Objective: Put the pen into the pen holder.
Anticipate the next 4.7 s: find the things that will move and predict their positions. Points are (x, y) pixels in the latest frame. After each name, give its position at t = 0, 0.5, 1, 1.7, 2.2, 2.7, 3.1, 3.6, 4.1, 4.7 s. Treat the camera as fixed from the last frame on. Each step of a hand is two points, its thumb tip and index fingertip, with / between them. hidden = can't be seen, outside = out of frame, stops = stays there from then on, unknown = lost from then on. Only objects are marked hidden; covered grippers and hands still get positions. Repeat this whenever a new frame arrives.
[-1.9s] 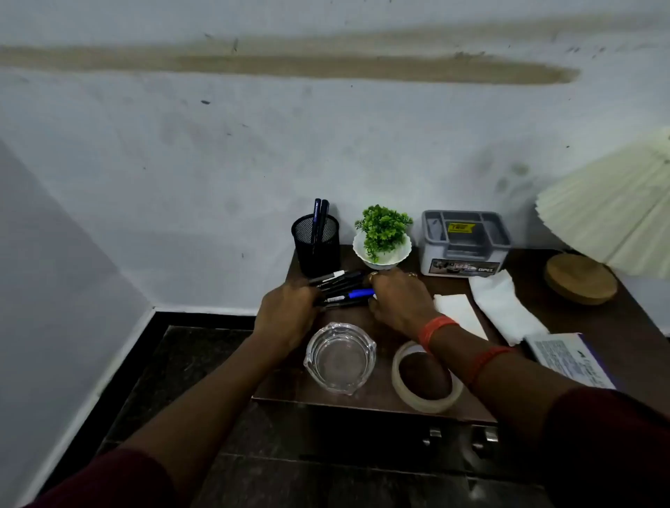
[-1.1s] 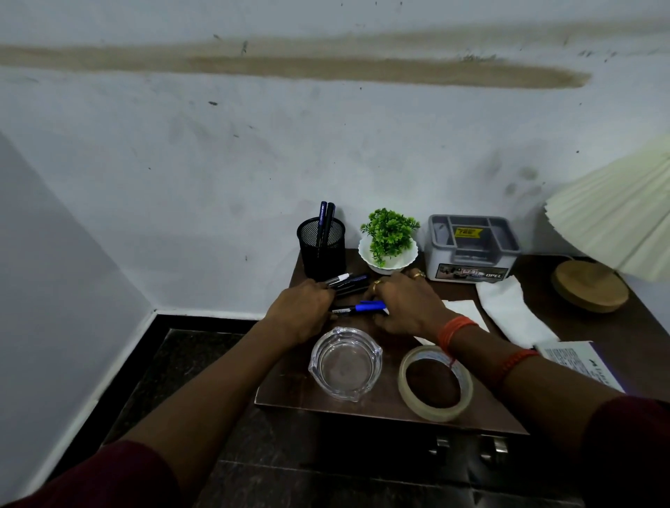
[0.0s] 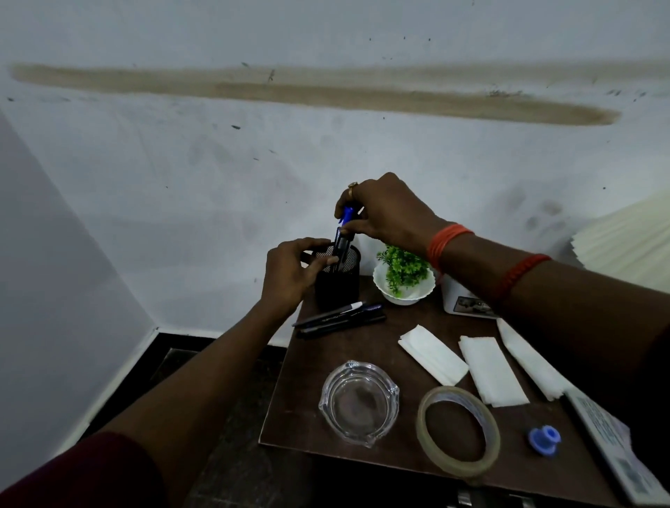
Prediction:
pen with bright blue cap: (341, 230) (347, 259) (358, 247) stops
dark blue pen: (343, 318) (343, 318) (343, 318) (362, 317) (348, 321) (335, 325) (308, 300) (309, 225) (327, 216) (335, 249)
black pen: (344, 326) (344, 326) (344, 326) (367, 318) (353, 335) (341, 348) (351, 313) (351, 211) (355, 239) (361, 253)
left hand: (335, 255)/(328, 241) (326, 280)/(321, 288) (336, 314)/(336, 314) (343, 327)/(334, 320) (338, 339)/(320, 323) (332, 349)/(311, 324) (321, 310)/(307, 302) (315, 238)/(307, 232) (326, 230)/(319, 226) (327, 252)/(321, 248)
right hand: (344, 229)/(341, 215) (353, 247)/(344, 225) (368, 329)/(367, 334) (354, 322)/(360, 334) (338, 317)/(350, 325) (334, 318)/(354, 324) (339, 295)/(357, 298) (335, 214)/(351, 205) (343, 240)/(356, 231) (358, 257)/(373, 239)

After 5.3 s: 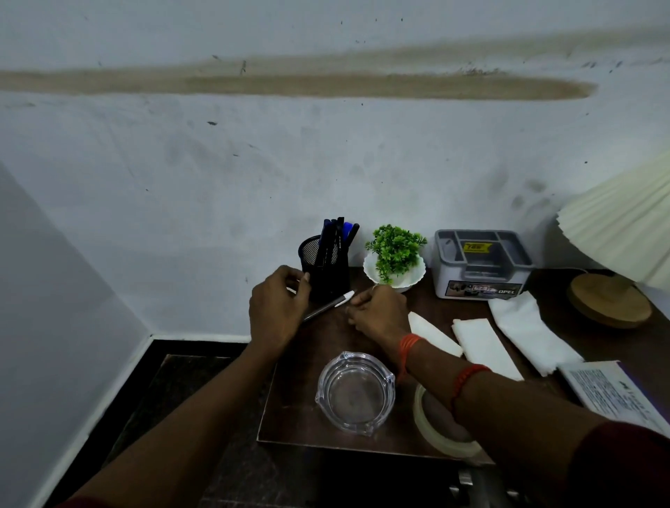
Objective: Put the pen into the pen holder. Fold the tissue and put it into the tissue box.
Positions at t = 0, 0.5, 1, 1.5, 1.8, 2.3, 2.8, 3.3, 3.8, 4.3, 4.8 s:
pen with white cap: (326, 308) (334, 307) (330, 248) (325, 224) (327, 239) stops
folded white tissue: (434, 335) (434, 335) (434, 335) (434, 335) (434, 335) (434, 335) (457, 346) (455, 345) (500, 262) (506, 227) (497, 238)
left hand: (309, 274)/(305, 278) (315, 309)/(307, 311) (320, 263)/(319, 256) (316, 234)/(316, 227) (321, 248)/(318, 243) (361, 267)/(355, 266) (411, 332)/(398, 335) (402, 322)/(403, 317) (457, 271)/(433, 262) (474, 230)/(460, 229) (469, 234)/(464, 232)
right hand: (347, 308)/(348, 312) (333, 313)/(340, 315) (324, 253)/(331, 248) (320, 227)/(326, 222) (326, 241)/(330, 238) (381, 248)/(382, 250) (440, 325)/(438, 323) (427, 329)/(432, 330) (481, 253)/(481, 239) (497, 229)/(497, 222) (506, 234)/(506, 225)

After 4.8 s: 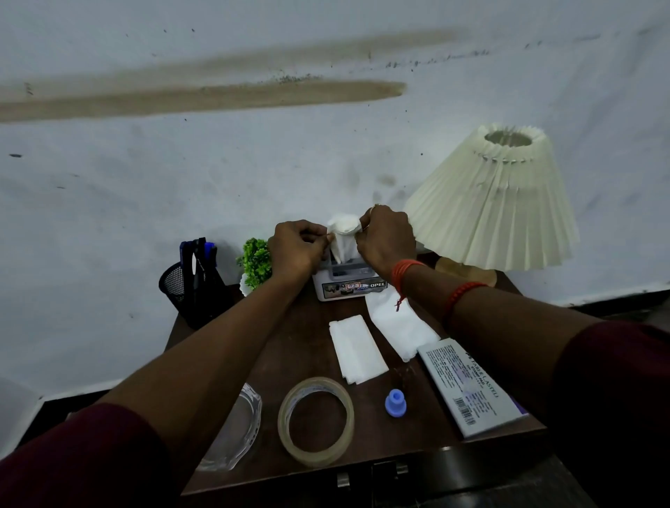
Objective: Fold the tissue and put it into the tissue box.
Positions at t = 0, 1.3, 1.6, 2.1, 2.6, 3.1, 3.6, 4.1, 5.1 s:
folded white tissue: (358, 349) (359, 348) (358, 348) (355, 319) (348, 246) (346, 243) (350, 248) (346, 251) (348, 262)
left hand: (330, 237)/(325, 235) (357, 341)/(326, 349) (350, 345)/(333, 355) (351, 323)/(332, 309) (340, 257)/(329, 253) (340, 252)/(332, 251) (341, 260)/(334, 253) (345, 261)/(333, 247) (340, 259)/(335, 242)
right hand: (363, 231)/(364, 222) (366, 327)/(379, 322) (362, 338)/(375, 325) (361, 314)/(359, 295) (363, 246)/(364, 237) (367, 243)/(369, 233) (368, 246)/(373, 237) (369, 249)/(368, 234) (370, 251)/(370, 234)

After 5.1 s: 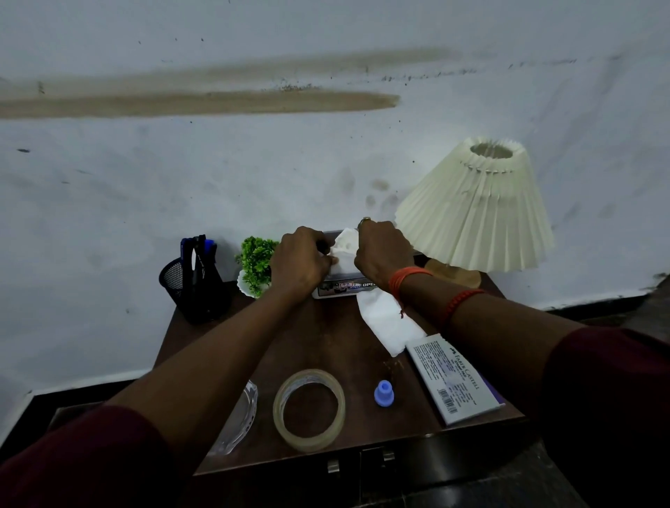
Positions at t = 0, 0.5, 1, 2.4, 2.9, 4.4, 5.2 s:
long white tissue: (389, 322) (389, 322) (389, 322) (392, 316) (397, 309) (371, 212) (369, 213)
left hand: (335, 258)/(331, 242) (326, 256)/(330, 242) (324, 244)/(331, 230) (379, 307)/(366, 316) (378, 300)/(375, 297) (348, 210)/(363, 226) (349, 206)/(370, 226)
right hand: (364, 251)/(364, 234) (359, 240)/(361, 230) (354, 234)/(345, 221) (400, 313)/(408, 309) (388, 306)/(393, 294) (387, 190)/(387, 174) (384, 189)/(380, 175)

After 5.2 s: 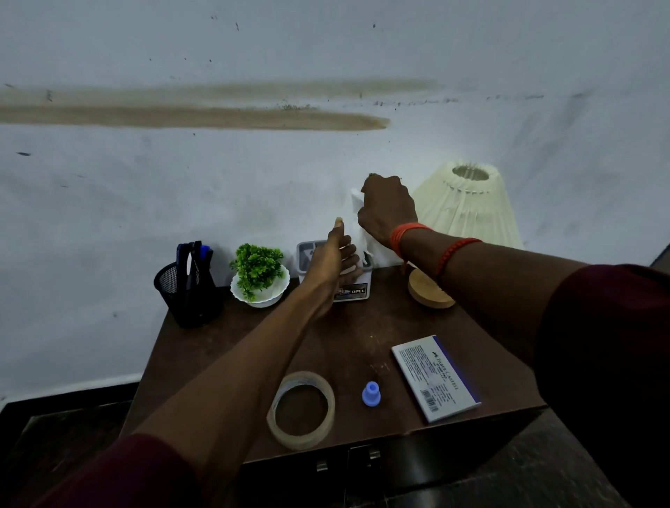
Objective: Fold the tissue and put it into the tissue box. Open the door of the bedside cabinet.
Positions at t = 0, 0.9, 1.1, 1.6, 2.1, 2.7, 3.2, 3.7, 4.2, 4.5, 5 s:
long white tissue: (360, 228) (360, 236) (358, 241) (350, 248) (360, 245) stops
dark wooden cabinet door: (288, 479) (288, 479) (288, 479) (288, 479) (288, 479) (288, 479) (288, 479) (288, 479) (288, 479) (288, 479) (248, 497)
dark wooden cabinet door: (431, 459) (431, 459) (431, 459) (431, 459) (431, 459) (431, 459) (431, 459) (431, 459) (431, 459) (431, 459) (448, 462)
left hand: (341, 221)/(360, 239) (337, 227)/(352, 241) (335, 226)/(350, 242) (327, 231)/(344, 244) (312, 233)/(329, 246) (271, 295)/(290, 297) (316, 385)/(336, 388) (288, 469)/(313, 468) (301, 469)/(312, 485) (311, 480)/(319, 476) (333, 489)/(328, 476)
right hand: (373, 206)/(370, 193) (372, 223)/(368, 212) (368, 230)/(367, 215) (358, 240)/(360, 227) (349, 231)/(358, 214) (391, 335)/(391, 311) (456, 434)/(449, 401) (413, 498)/(418, 466) (366, 486)/(372, 467) (382, 477)/(390, 465) (376, 476)/(383, 462)

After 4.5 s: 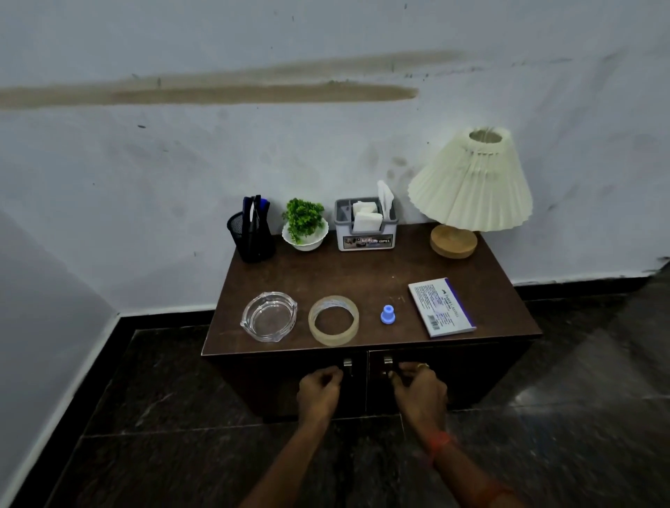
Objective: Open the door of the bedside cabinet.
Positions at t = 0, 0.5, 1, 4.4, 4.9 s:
dark wooden cabinet door: (292, 386) (292, 385) (291, 397) (198, 461) (198, 461)
dark wooden cabinet door: (449, 377) (448, 377) (449, 378) (556, 462) (556, 462)
left hand: (338, 375)/(344, 374) (354, 384)/(351, 376) (352, 411)/(346, 394) unknown

